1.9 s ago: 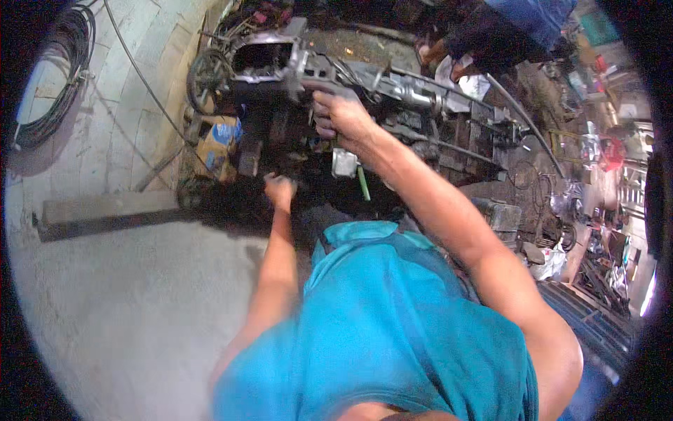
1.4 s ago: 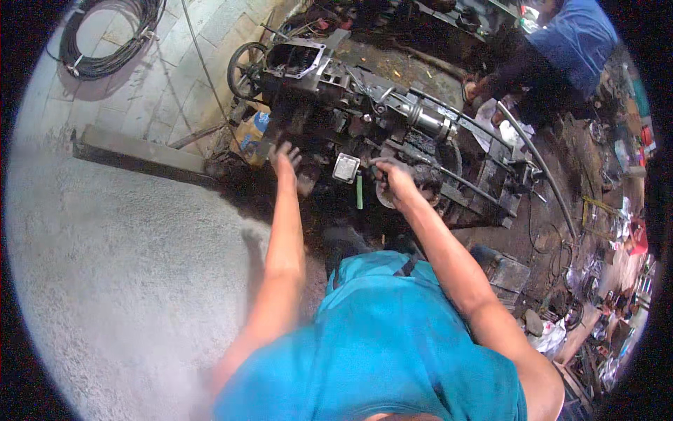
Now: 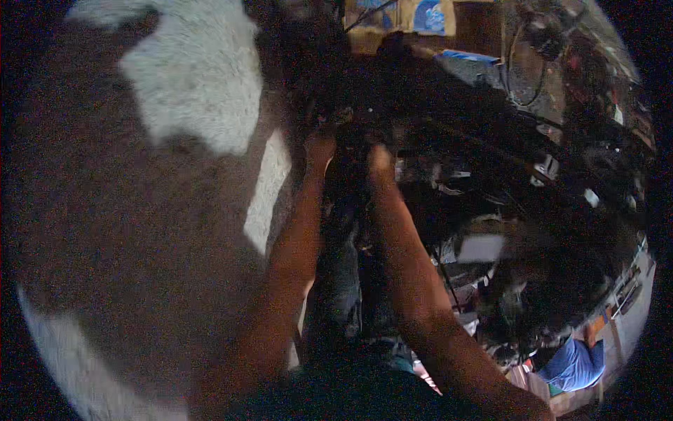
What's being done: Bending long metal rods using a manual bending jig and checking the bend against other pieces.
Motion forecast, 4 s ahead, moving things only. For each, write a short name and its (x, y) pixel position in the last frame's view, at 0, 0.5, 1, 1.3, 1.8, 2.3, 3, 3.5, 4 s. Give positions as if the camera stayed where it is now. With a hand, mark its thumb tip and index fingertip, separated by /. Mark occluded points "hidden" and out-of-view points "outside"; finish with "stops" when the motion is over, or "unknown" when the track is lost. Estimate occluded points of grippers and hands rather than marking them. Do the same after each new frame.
thin dark metal rod: hidden hidden hidden (416, 360) (450, 409) hidden hidden (436, 397) (436, 397)
green-handled lever: (440, 337) (440, 337) (440, 337) (440, 337) (440, 337) (440, 337) (436, 300) (452, 332) (450, 334)
left hand: (336, 108)/(330, 101) (346, 141)/(344, 139) (357, 161)/(357, 157) (408, 335)/(405, 324) (441, 409)/(446, 408) (440, 360)/(440, 356) (425, 309)/(419, 293) (455, 329)/(450, 325) (456, 332)/(453, 321)
right hand: (372, 136)/(372, 132) (392, 163)/(389, 164) (382, 207)/(381, 200) (420, 401)/(432, 395) (447, 417)/(456, 416) (414, 373)/(413, 368) (439, 340)/(435, 339) (447, 397)/(448, 391) (459, 405)/(454, 401)

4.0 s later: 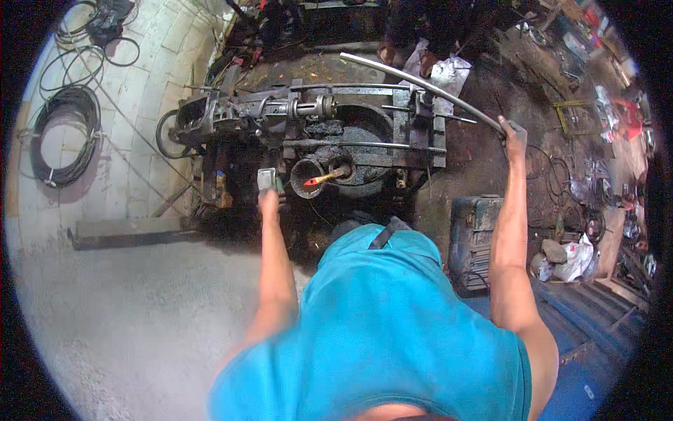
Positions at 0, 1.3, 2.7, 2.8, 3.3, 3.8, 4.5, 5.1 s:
long silver pipe lever: (429, 86) (387, 86) (368, 87) (364, 89) (370, 89) (372, 84) stops
left hand: (272, 184)/(276, 185) (363, 148)/(377, 150) (353, 153)/(365, 155) (350, 158)/(362, 157) (358, 155)/(364, 159) (360, 140)/(374, 142) (271, 180)/(258, 176) (281, 189)/(279, 185)
right hand: (500, 118)/(498, 129) (450, 121)/(442, 104) (436, 121)/(431, 106) (434, 121)/(429, 106) (436, 120)/(430, 105) (437, 117)/(440, 112) (419, 111)/(425, 107) (421, 108)/(424, 103)

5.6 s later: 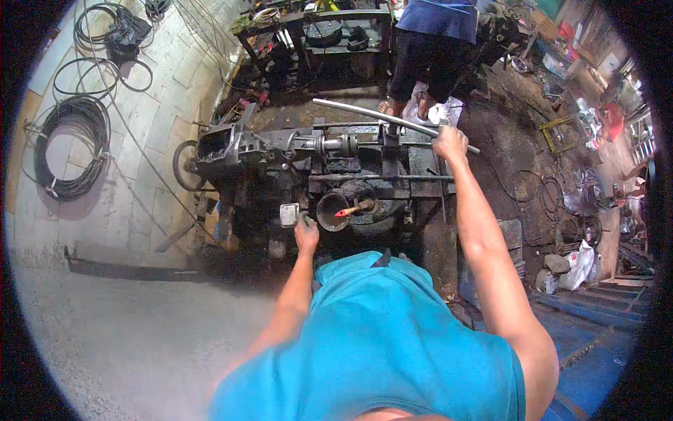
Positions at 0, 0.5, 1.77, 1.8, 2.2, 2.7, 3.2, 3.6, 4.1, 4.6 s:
right hand: (442, 139)/(444, 138) (440, 141)/(442, 136) (440, 140)/(442, 137) (439, 140)/(441, 137) (438, 139)/(441, 137) (438, 139)/(439, 136) (437, 140)/(439, 137) (437, 140)/(439, 137) (431, 131)/(437, 135) (449, 130)/(457, 142)

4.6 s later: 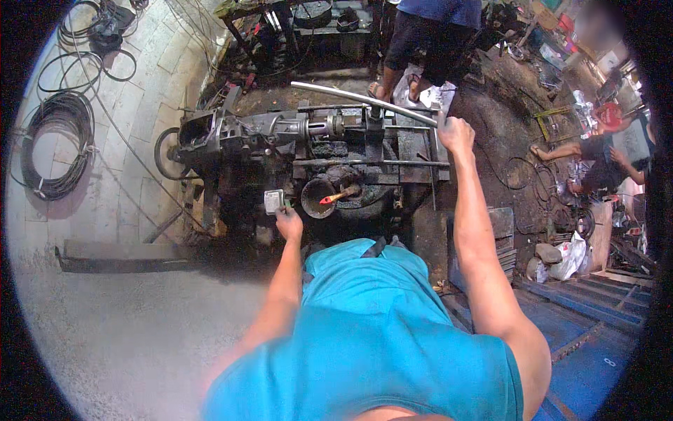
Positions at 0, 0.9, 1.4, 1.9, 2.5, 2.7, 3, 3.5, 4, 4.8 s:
left hand: (289, 207)/(284, 208) (289, 208)/(283, 209) (289, 206)/(289, 211) (296, 186)/(297, 189) (298, 209)/(297, 211) (297, 208)/(296, 210) stops

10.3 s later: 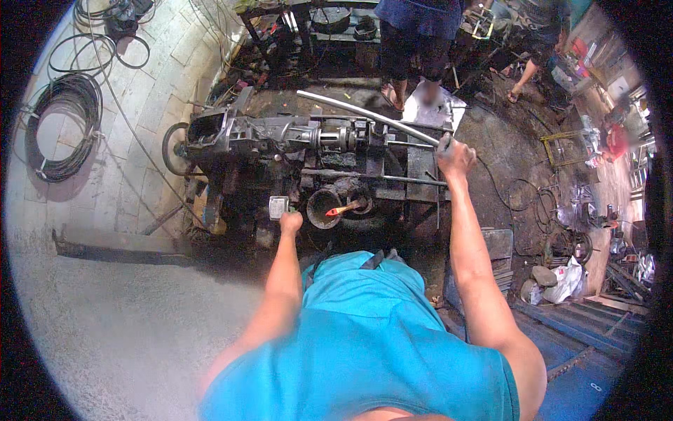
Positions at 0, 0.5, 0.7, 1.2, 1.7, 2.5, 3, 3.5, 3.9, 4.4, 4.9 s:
long silver pipe lever: (387, 120) (389, 122) (380, 119) (373, 119) (379, 120) stops
thin dark metal rod: (437, 201) (437, 201) (437, 201) (437, 201) (437, 201) (437, 201) (439, 185) (379, 217) (233, 156) (203, 152) (173, 129)
green-handled lever: (291, 209) (292, 209) (288, 211) (286, 216) (291, 215) (295, 218) (295, 222) (291, 226) (291, 226) hidden hidden
left hand: (296, 214)/(291, 218) (298, 217)/(294, 219) (297, 217)/(293, 220) (294, 220)/(290, 223) (295, 218)/(293, 224) (300, 218)/(296, 228) (305, 224)/(302, 230) (270, 201)/(274, 205) (214, 171)/(217, 170) (168, 147)/(168, 147) (173, 146)/(173, 150)
right hand: (446, 134)/(449, 145) (447, 134)/(448, 146) (444, 133)/(446, 145) (445, 136)/(446, 146) (448, 138)/(449, 146) (468, 178)/(467, 180) (440, 209)/(443, 217) (375, 257)/(376, 270) (254, 187)/(257, 184) (220, 173)/(222, 172) (207, 114)/(212, 111)

